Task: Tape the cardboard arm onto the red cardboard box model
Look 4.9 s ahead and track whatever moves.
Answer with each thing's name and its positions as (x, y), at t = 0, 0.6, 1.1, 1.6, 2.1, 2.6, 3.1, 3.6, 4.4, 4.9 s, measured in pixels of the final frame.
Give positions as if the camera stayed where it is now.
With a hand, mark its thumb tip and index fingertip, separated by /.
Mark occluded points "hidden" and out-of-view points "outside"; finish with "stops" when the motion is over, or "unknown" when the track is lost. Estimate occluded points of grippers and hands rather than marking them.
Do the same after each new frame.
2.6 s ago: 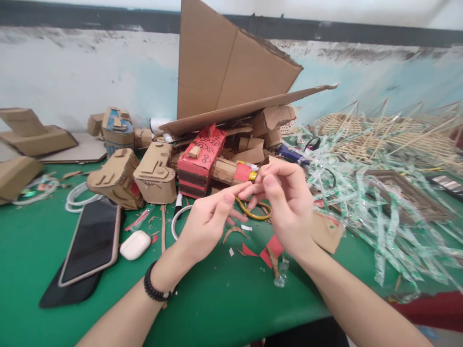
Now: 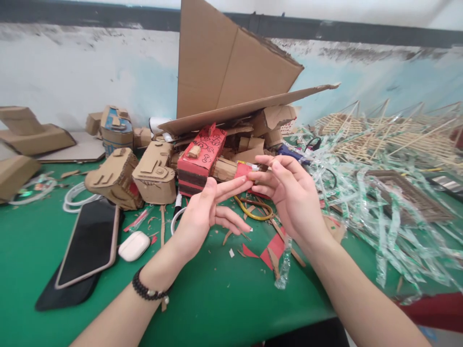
left hand: (214, 174)/(248, 178) (213, 174)/(253, 175) (218, 178)/(253, 175) (219, 180)/(252, 175) (219, 180)/(254, 180) (222, 182)/(253, 181) (216, 175)/(253, 178) (220, 180)/(251, 179) (239, 191)/(252, 191) (218, 179)/(244, 184)
right hand: (271, 161)/(271, 168) (249, 178)/(250, 182) (247, 177)/(249, 181) (247, 177)/(250, 180) (247, 179)/(252, 182) (246, 180)/(253, 183) (254, 178)/(250, 175) (254, 182)/(247, 181) (251, 190)/(246, 197) (249, 196)/(249, 201)

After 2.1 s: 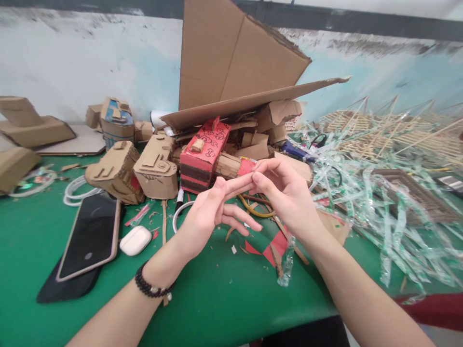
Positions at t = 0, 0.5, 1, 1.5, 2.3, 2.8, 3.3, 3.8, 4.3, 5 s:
left hand: (223, 174)/(259, 175) (227, 177)/(258, 177) (220, 169)/(258, 174) (225, 175)/(255, 174) (244, 187)/(256, 187) (222, 173)/(249, 179) (213, 173)/(177, 133) (213, 173)/(204, 144) stops
right hand: (253, 174)/(257, 177) (252, 175)/(258, 179) (259, 174)/(256, 170) (259, 177)/(252, 176) (255, 186)/(250, 193) (253, 192)/(254, 197) (242, 172)/(243, 175) (236, 163)/(237, 168) (234, 166)/(234, 168) (235, 165)/(233, 164)

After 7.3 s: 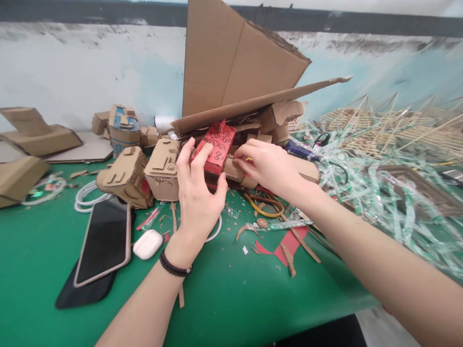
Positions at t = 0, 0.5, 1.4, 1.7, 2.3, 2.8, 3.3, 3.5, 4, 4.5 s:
small oval cardboard piece: (262, 223) (262, 223) (262, 223) (262, 223) (262, 223) (261, 220) (259, 219) (257, 213) (244, 177) (234, 168)
right hand: (238, 158)/(236, 160) (239, 162)/(240, 166) (243, 161)/(236, 163) (235, 160)/(229, 154) (247, 154)/(238, 153) (265, 224)/(262, 223) (263, 222)/(262, 222) (262, 208)/(262, 214) (244, 167)/(243, 167) (240, 172)/(235, 164)

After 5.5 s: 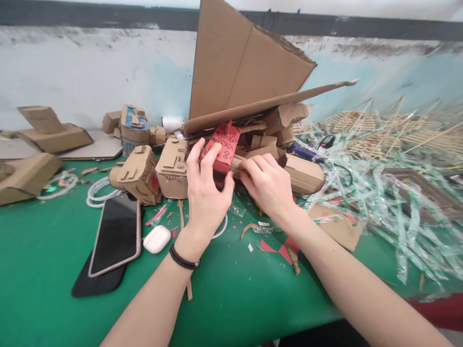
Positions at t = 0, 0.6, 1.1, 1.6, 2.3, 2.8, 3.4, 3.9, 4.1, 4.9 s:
right hand: (244, 169)/(240, 173) (243, 169)/(241, 147) (240, 168)/(238, 146) (238, 171)/(233, 148) (242, 174)/(244, 167) (240, 174)/(241, 168) (240, 174)/(240, 170) (241, 174)/(238, 168) (241, 174)/(237, 172) (242, 171)/(241, 169)

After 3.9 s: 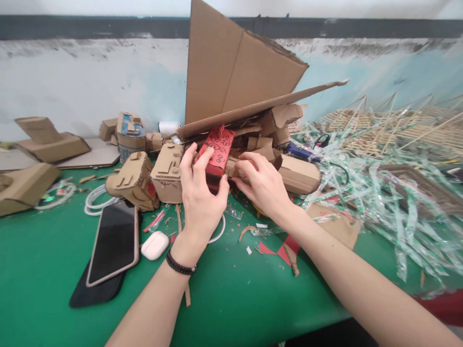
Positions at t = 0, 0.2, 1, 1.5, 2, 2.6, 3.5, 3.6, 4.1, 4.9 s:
left hand: (222, 177)/(215, 151) (222, 177)/(216, 151) (221, 177)/(214, 151) (222, 177)/(215, 152) (222, 176)/(214, 152) (221, 177)/(212, 151) (216, 176)/(208, 146) (211, 176)/(206, 147) (217, 189)/(227, 191) (253, 193)/(250, 189)
right hand: (237, 177)/(234, 171) (237, 177)/(234, 175) (238, 174)/(237, 172) (233, 173)/(235, 142) (231, 171)/(235, 143) (231, 171)/(229, 146) (238, 227)/(240, 225) (237, 224)/(239, 225) (238, 207)/(238, 212) (258, 186)/(258, 190)

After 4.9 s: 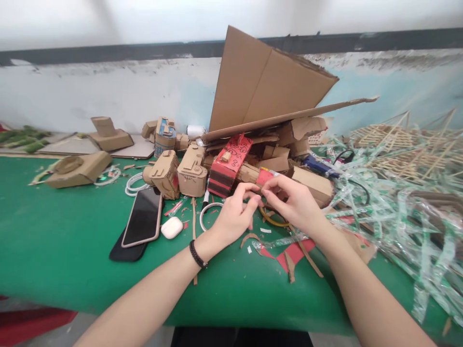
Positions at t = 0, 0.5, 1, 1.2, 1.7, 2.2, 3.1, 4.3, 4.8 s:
white tape roll: (213, 218) (213, 218) (215, 225) (219, 215) (246, 202) (254, 203) (267, 181) (252, 185) (254, 183)
left hand: (259, 196)/(258, 193) (260, 193)/(254, 198) (227, 214)/(220, 219) (201, 222)/(195, 230) (214, 226)/(210, 232) (240, 205)/(243, 205) (266, 205)/(269, 205) (261, 203)/(265, 206) (262, 203)/(263, 204)
right hand: (265, 191)/(266, 194) (257, 194)/(259, 197) (226, 235)/(224, 232) (229, 217)/(227, 219) (250, 203)/(248, 194) (263, 195)/(258, 197) (274, 204)/(291, 201) (268, 200)/(268, 186) (270, 203)/(272, 192)

